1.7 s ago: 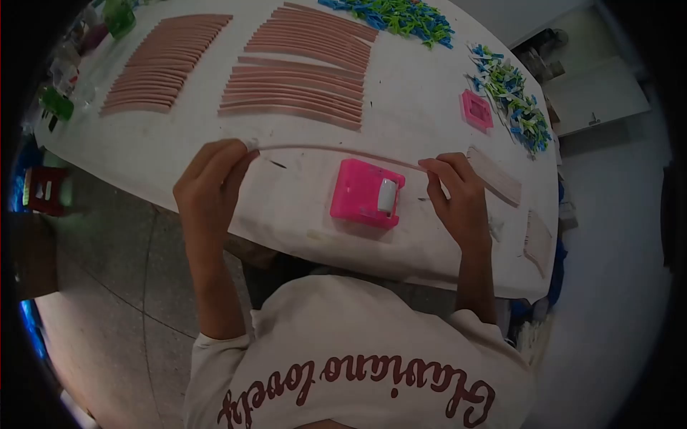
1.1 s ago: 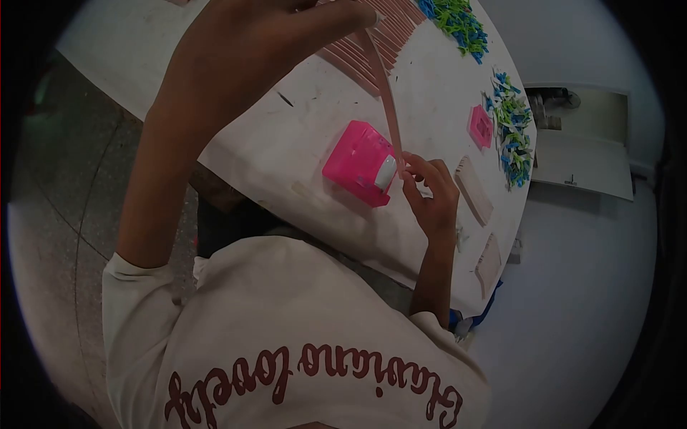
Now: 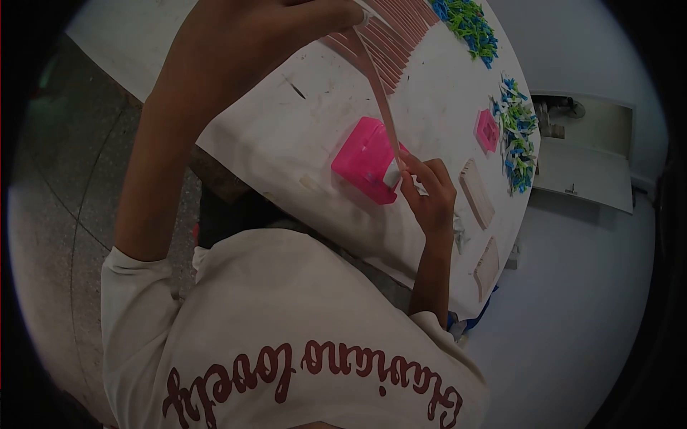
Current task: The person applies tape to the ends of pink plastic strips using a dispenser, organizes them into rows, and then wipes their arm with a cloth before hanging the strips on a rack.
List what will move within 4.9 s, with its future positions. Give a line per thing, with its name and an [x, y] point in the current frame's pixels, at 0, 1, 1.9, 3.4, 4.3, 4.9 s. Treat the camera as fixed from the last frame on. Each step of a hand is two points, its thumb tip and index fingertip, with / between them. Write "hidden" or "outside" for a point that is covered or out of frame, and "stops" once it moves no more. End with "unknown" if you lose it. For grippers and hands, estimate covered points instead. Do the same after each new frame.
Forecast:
long pink strip: [383, 102] [363, 129] [403, 166] [487, 236] [513, 145] [520, 123]
left hand: [301, 47]/[313, 34] [299, 96]/[302, 84] [354, 128]/[358, 118] [461, 215]/[479, 210] [464, 199]/[462, 212] [468, 220]/[481, 223]
right hand: [404, 173]/[403, 151] [420, 193]/[411, 170] [442, 223]/[436, 203] [507, 265]/[515, 263] [524, 231]/[538, 249] [486, 214]/[523, 258]

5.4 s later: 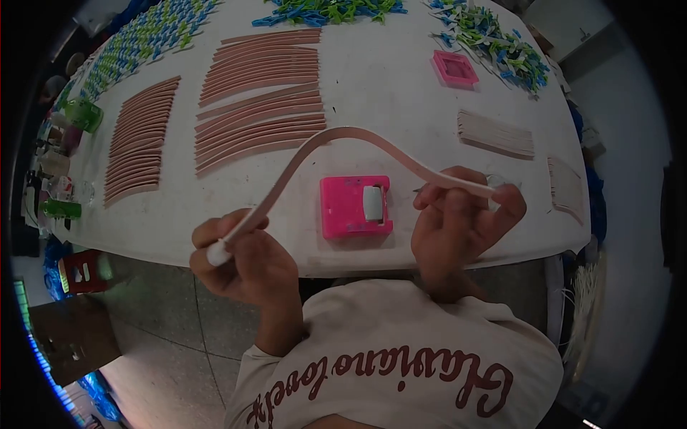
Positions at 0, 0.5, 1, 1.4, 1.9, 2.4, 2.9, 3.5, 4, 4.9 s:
long pink strip: [349, 132] [306, 163] [290, 198] [276, 186] [265, 161] [263, 158] stops
left hand: [245, 245]/[230, 249] [184, 227]/[165, 226] [190, 255]/[165, 237] [193, 246]/[166, 229] [195, 200]/[178, 185] [197, 192]/[184, 182] [195, 187]/[183, 178] stops
right hand: [434, 202]/[496, 193] [438, 158]/[438, 149] [411, 158]/[413, 142] [377, 163]/[371, 131] [346, 154]/[346, 141] [338, 152]/[339, 141] [336, 149]/[335, 139] stops

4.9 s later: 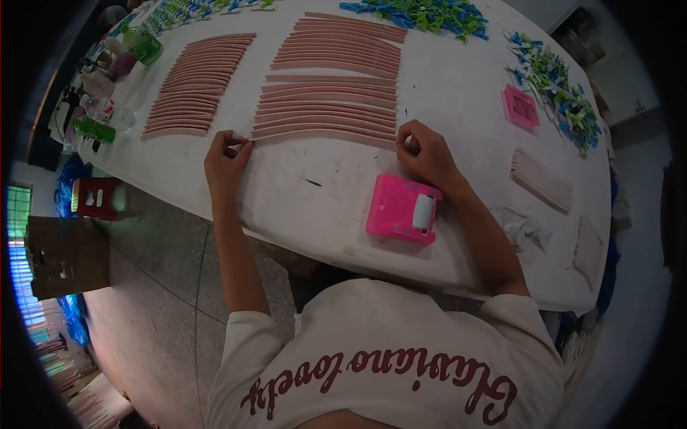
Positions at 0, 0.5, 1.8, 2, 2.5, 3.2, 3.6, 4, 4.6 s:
pale pink strip: hidden hidden hidden hidden [537, 197] [542, 192] [553, 185] [500, 227] [439, 219]
left hand: [250, 144]/[237, 135] [250, 144]/[238, 136] [232, 138]/[235, 144] [233, 134]/[236, 143] [233, 135]/[236, 141] [362, 171]/[359, 154] [408, 184]/[400, 166] [469, 241]/[472, 204] [356, 211]/[354, 201]

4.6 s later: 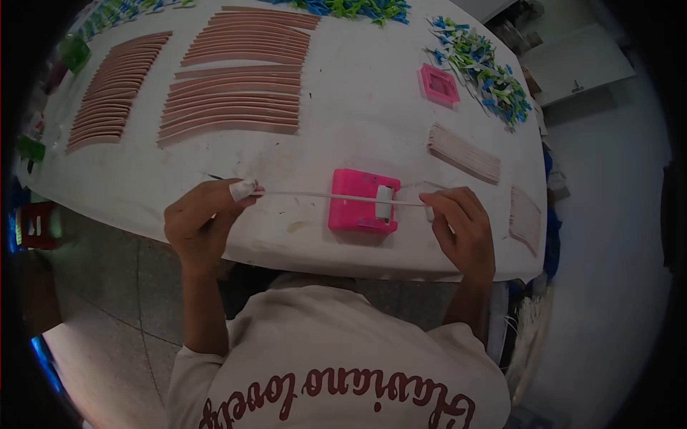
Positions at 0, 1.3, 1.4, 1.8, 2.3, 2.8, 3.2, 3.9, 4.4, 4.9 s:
pale pink strip: [343, 197] [441, 130] stops
long pink slotted strip: [237, 71] [237, 71] [237, 71] [237, 71] [237, 71] [238, 73] [238, 74] [238, 74] [233, 40] [254, 53]
left hand: [246, 197]/[240, 186] [175, 97]/[172, 89] [148, 85]/[146, 79] [156, 69]/[153, 61] [169, 74]/[164, 65] [172, 74]/[167, 66] [172, 77]/[167, 67] [173, 76]/[168, 69] [149, 62]/[146, 52] [80, 184]/[54, 167]
right hand: [436, 214]/[430, 200] [473, 160]/[475, 153] [468, 145]/[470, 138] [340, 71]/[340, 69] [310, 67]/[311, 64] [307, 67]/[307, 65] [306, 68]/[307, 65] [306, 68]/[307, 65] [323, 42]/[326, 38] [460, 0]/outside

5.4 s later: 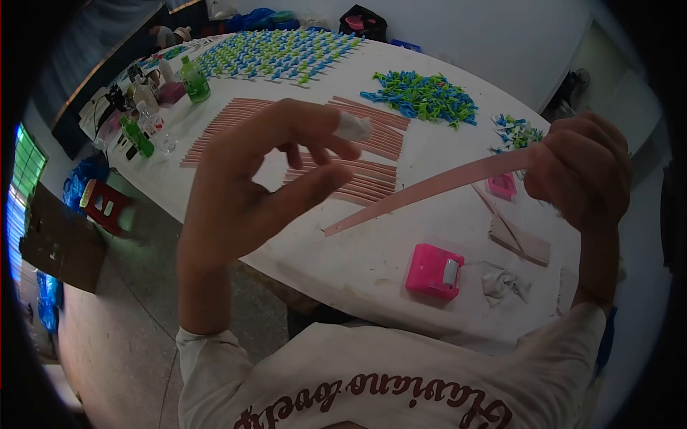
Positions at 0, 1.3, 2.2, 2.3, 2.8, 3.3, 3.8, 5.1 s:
long pink slotted strip: [440, 183] [296, 177] [367, 181] [368, 179] [392, 178] [382, 177] [364, 184] [349, 144]
left hand: [332, 169]/[337, 126] [188, 189]/[195, 165] [256, 176]/[266, 159] [271, 168]/[274, 158] [260, 161]/[254, 161] [264, 163]/[250, 157] [258, 173]/[245, 153] [295, 139]/[298, 118]
right hand: [523, 153]/[531, 150] [448, 239]/[449, 228] [468, 227]/[475, 217] [476, 226]/[484, 217] [506, 228]/[514, 221] [501, 219]/[507, 209] [475, 202]/[471, 195] [405, 162]/[405, 159]

